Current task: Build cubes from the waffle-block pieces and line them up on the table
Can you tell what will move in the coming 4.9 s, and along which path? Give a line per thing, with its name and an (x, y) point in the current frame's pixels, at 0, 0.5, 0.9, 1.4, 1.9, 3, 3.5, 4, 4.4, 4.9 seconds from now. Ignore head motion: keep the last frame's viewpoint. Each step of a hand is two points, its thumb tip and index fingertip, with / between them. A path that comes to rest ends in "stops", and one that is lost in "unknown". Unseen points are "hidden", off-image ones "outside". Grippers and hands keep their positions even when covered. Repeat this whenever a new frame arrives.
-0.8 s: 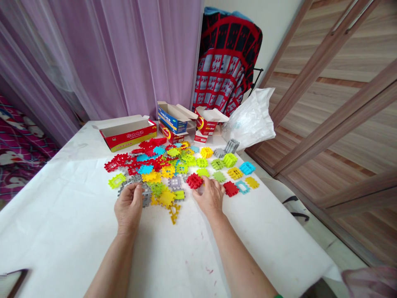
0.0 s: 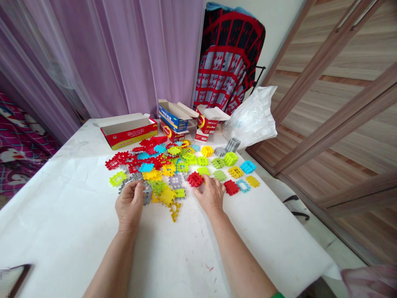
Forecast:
yellow solid waffle tile: (167, 196) (167, 196) (167, 196) (173, 187) (178, 196) (257, 178) (253, 178) stops
left hand: (141, 184)/(141, 184) (141, 184)/(141, 184) (141, 185)/(142, 185) (152, 188)/(153, 183) (171, 196)/(170, 191) (155, 188)/(158, 188) (158, 188)/(158, 189) (159, 188)/(158, 189) stops
right hand: (197, 187)/(203, 176) (197, 186)/(203, 176) (175, 199)/(177, 186) (175, 191)/(174, 185) (184, 184)/(174, 200) (256, 182)/(261, 178) (253, 184)/(258, 180) stops

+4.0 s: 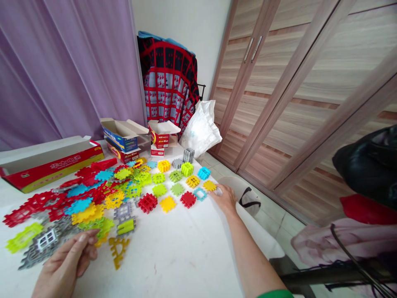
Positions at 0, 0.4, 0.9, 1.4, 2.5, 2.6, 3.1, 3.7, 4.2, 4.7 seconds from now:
left hand: (88, 235)/(96, 234) (89, 235)/(95, 234) (90, 236)/(95, 235) (92, 235)/(96, 234) (92, 237)/(97, 237) (91, 237)/(97, 237) (91, 237)/(98, 237) (92, 236)/(99, 236) (92, 236)/(98, 236) (98, 238)/(102, 239)
right hand: (210, 191)/(215, 186) (210, 192)/(214, 186) (210, 192)/(215, 186) (210, 192)/(215, 186) (208, 188)/(202, 190) (205, 187)/(200, 190) (202, 187)/(197, 189) (201, 186)/(196, 189) (206, 186)/(200, 187) (219, 189)/(212, 188)

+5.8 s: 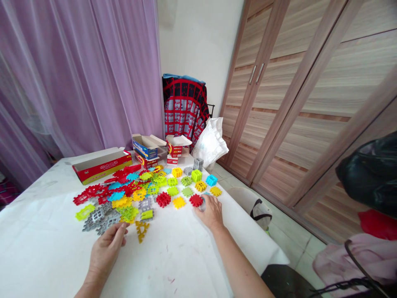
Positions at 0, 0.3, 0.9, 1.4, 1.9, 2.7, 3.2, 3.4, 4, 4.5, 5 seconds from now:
left hand: (128, 224)/(127, 228) (127, 225)/(127, 228) (127, 225)/(127, 229) (127, 224)/(128, 228) (127, 223)/(127, 227) (123, 237)/(125, 240) (119, 232)/(123, 236) stops
right hand: (197, 207)/(201, 197) (197, 207)/(201, 196) (198, 207)/(201, 197) (198, 207)/(201, 197) (208, 198)/(207, 195) (206, 207)/(204, 203) (196, 204)/(193, 200) (195, 202)/(192, 198) (193, 205)/(189, 202) (192, 206)/(187, 203) (198, 203)/(195, 200)

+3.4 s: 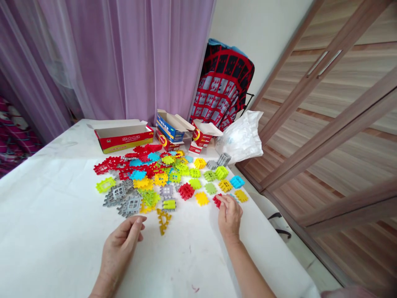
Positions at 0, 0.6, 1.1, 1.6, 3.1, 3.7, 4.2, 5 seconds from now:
light blue open-frame waffle tile: (233, 199) (233, 199) (233, 199) (233, 199) (237, 204) (244, 207) (239, 203) (234, 203)
left hand: (144, 220)/(145, 222) (146, 220)/(146, 222) (145, 221)/(146, 223) (145, 221)/(144, 222) (145, 222)/(140, 220) (153, 219)/(147, 219) stops
right hand: (225, 204)/(220, 198) (220, 206)/(215, 201) (218, 207)/(211, 201) (227, 205)/(223, 201) (241, 212)/(238, 204) (247, 214)/(247, 206) (243, 209)/(240, 201) (227, 207)/(231, 196)

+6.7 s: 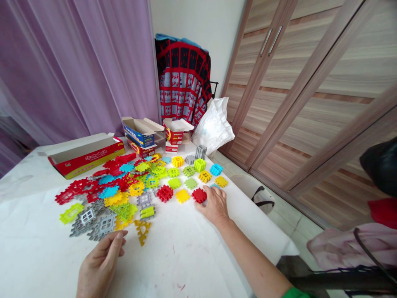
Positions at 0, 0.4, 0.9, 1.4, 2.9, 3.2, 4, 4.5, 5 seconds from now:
yellow solid waffle tile: (182, 195) (182, 195) (182, 195) (178, 204) (176, 207) stops
left hand: (124, 235)/(125, 234) (124, 235)/(125, 234) (124, 235)/(126, 234) (124, 235)/(127, 235) (124, 202)/(126, 200) (157, 175)/(160, 168) (149, 176)/(149, 178) (160, 177)/(163, 171) (141, 185)/(148, 181)
right hand: (198, 201)/(203, 189) (198, 200)/(202, 189) (181, 205)/(181, 195) (176, 211)/(175, 204) (202, 165)/(197, 161) (201, 153)/(196, 151) (199, 156)/(194, 154) (189, 167)/(184, 167) (183, 211)/(177, 209)

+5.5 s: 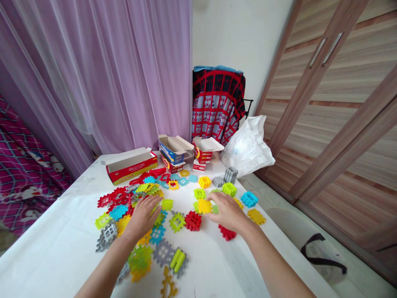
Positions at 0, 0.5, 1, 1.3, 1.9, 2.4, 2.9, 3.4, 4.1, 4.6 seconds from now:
yellow solid waffle tile: (205, 206) (185, 190) stops
left hand: (159, 208)/(163, 200) (142, 214)/(144, 208) (142, 213)/(145, 209) (141, 214)/(145, 210) (141, 214)/(146, 209) (151, 217)/(155, 207) (171, 229)/(176, 227) (181, 231)/(182, 215) (177, 223)/(184, 220) (178, 225)/(179, 219)
right hand: (210, 212)/(206, 203) (189, 194)/(185, 187) (192, 232)/(186, 208) (194, 233)/(186, 209) (191, 228)/(188, 212) (194, 231)/(193, 210) (190, 227)/(192, 208) (192, 222)/(195, 208) (200, 234)/(195, 235) (204, 230)/(202, 217)

